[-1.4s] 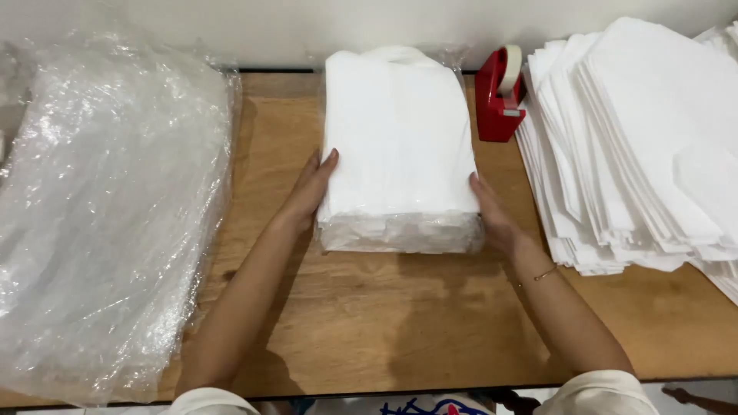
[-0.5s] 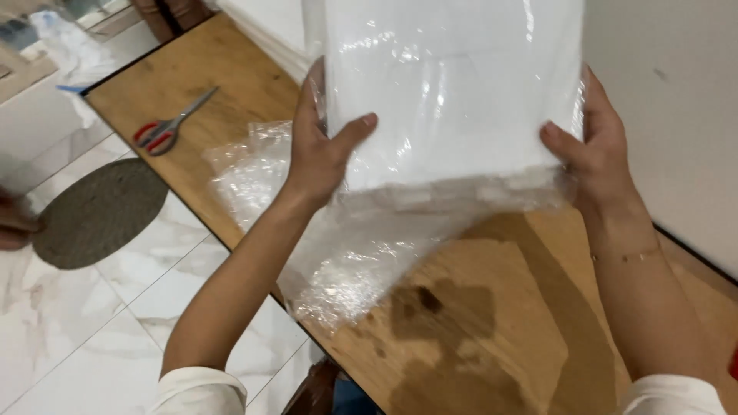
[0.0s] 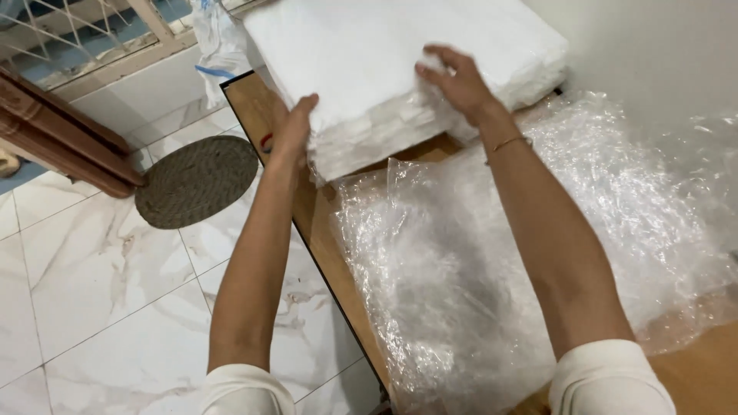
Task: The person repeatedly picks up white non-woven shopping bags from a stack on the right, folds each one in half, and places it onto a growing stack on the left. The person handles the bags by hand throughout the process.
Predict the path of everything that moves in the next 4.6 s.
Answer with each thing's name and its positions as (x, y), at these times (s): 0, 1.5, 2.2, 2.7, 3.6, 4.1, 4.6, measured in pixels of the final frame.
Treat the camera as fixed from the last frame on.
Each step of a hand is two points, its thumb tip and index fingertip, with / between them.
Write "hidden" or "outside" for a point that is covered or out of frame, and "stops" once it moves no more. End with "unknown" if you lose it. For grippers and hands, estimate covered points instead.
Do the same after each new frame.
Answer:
plastic-wrapped pack of white bags: (352, 69) (357, 103) (357, 103) (357, 103) hidden hidden hidden
left hand: (314, 93)/(266, 93) (446, 313)/(431, 274) outside/(552, 377) outside outside outside outside
right hand: (418, 66)/(424, 48) (574, 297)/(586, 268) (631, 336)/(636, 302) outside outside unknown

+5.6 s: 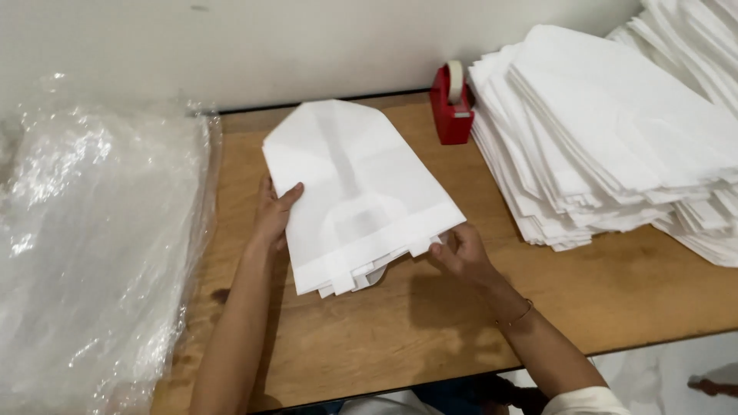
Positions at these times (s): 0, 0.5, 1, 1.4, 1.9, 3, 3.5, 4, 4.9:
white non-woven bag: (352, 190) (345, 189) (363, 178) (353, 173) (354, 179) stops
left hand: (301, 181)/(281, 167) (300, 193)/(267, 167) (315, 198)/(282, 172) (323, 197)/(300, 169) (335, 266)/(336, 242) (327, 252)/(333, 252) (326, 253)/(330, 250) (331, 278)/(322, 240) (308, 251)/(303, 228)
right hand: (430, 254)/(426, 243) (417, 241)/(440, 205) (431, 234)/(450, 197) (441, 236)/(424, 213) (418, 241)/(420, 233) (405, 258)/(415, 217) (441, 241)/(438, 231) (416, 240)/(420, 221) (408, 245)/(414, 222)

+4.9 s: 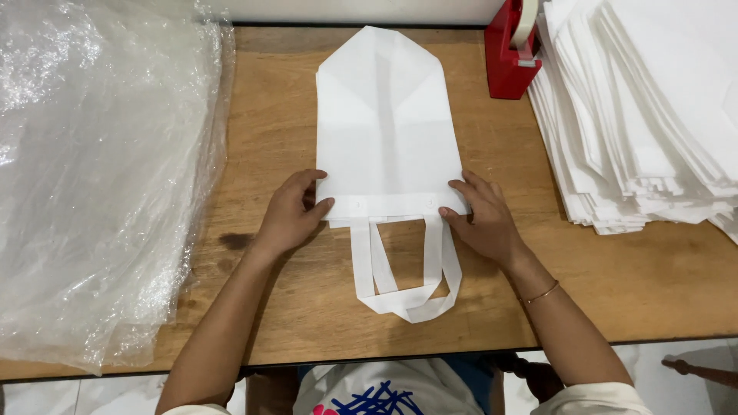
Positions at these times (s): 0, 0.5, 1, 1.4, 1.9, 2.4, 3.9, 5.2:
white non-woven bag: (386, 129) (388, 127) (389, 128) (410, 134) (410, 134) (410, 134) (410, 134) hidden
white non-woven bag: (686, 75) (686, 75) (686, 75) (686, 75) (686, 75) outside (399, 118) (388, 140)
left hand: (330, 202)/(325, 175) (342, 210)/(336, 182) (344, 208)/(336, 179) (409, 209)/(413, 173) (622, 154)/(696, 118) (630, 137)/(663, 139) (330, 85)/(306, 67) (341, 141)/(325, 122)
right hand: (443, 208)/(451, 183) (440, 209)/(441, 188) (440, 208)/(446, 186) (547, 169)/(578, 144) (670, 188)/(725, 161) (669, 188)/(696, 169) (453, 234)/(451, 226) (450, 190)/(455, 168)

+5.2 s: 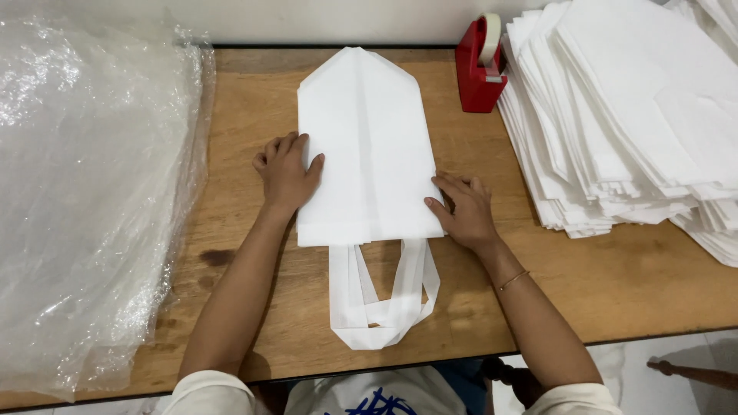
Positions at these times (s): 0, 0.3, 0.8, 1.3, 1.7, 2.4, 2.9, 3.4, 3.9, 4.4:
white non-woven bag: (652, 86) (652, 86) (652, 86) (652, 86) (652, 86) (652, 86) (646, 97) (658, 91) (653, 69) (408, 65)
left hand: (321, 156)/(305, 138) (323, 153)/(304, 136) (328, 158)/(307, 135) (329, 157)/(308, 136) (330, 159)/(310, 135) (531, 171)/(551, 131) (596, 163)/(639, 149) (539, 148)/(575, 112) (524, 81)/(490, 46) (331, 55)/(308, 34)
right hand: (427, 199)/(432, 178) (430, 187)/(431, 171) (433, 180)/(432, 166) (426, 186)/(432, 168) (427, 187)/(433, 167) (615, 172)/(652, 150) (625, 190)/(654, 171) (677, 169)/(678, 167) outside (591, 202)/(522, 146)

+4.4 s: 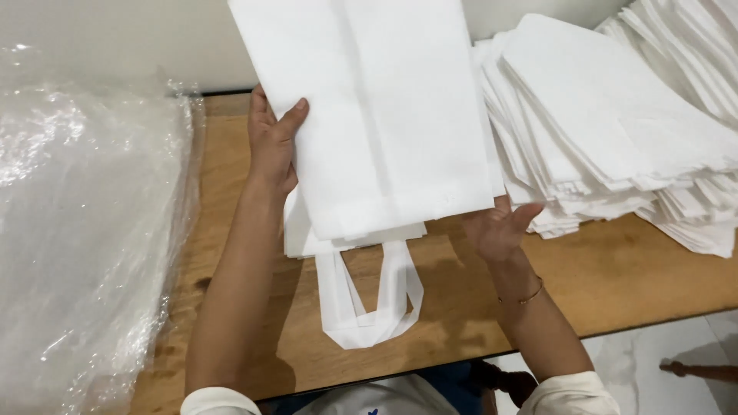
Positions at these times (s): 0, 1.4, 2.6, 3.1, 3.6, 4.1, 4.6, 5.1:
white non-woven bag: (375, 98) (344, 170) (343, 171) (353, 167) stops
white non-woven bag: (611, 104) (611, 104) (611, 104) (611, 104) (611, 104) (591, 106) (578, 75) (369, 87)
left hand: (303, 97)/(283, 81) (303, 179)/(287, 163) (306, 178)/(291, 164) (340, 181)/(334, 162) (524, 146)/(542, 123) (537, 143)/(556, 144) (449, 62)/(406, 43) (303, 82)/(274, 57)
right hand: (538, 200)/(475, 158) (404, 214)/(411, 195) (406, 214)/(409, 196) (441, 195)/(447, 184) (577, 183)/(614, 153) (590, 183)/(594, 179) outside/(729, 171) (512, 185)/(483, 175)

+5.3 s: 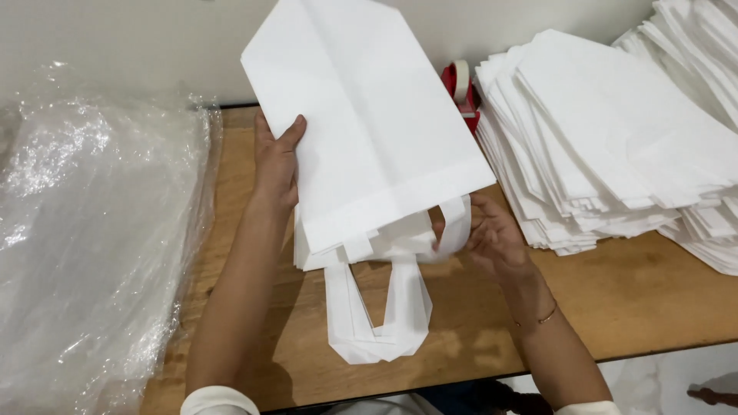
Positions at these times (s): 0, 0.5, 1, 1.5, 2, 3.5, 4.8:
white non-woven bag: (360, 121) (352, 184) (357, 179) (357, 177) (356, 176) (366, 176) (366, 176)
left hand: (302, 115)/(281, 100) (309, 182)/(285, 166) (305, 181)/(292, 166) (308, 183)/(296, 168) (314, 188)/(299, 170) (360, 171)/(347, 142) (515, 89)/(439, 41)
right hand: (492, 233)/(460, 190) (431, 224)/(438, 235) (429, 223)/(436, 218) (429, 227)/(434, 215) (425, 228)/(427, 212) (472, 208)/(486, 181) outside

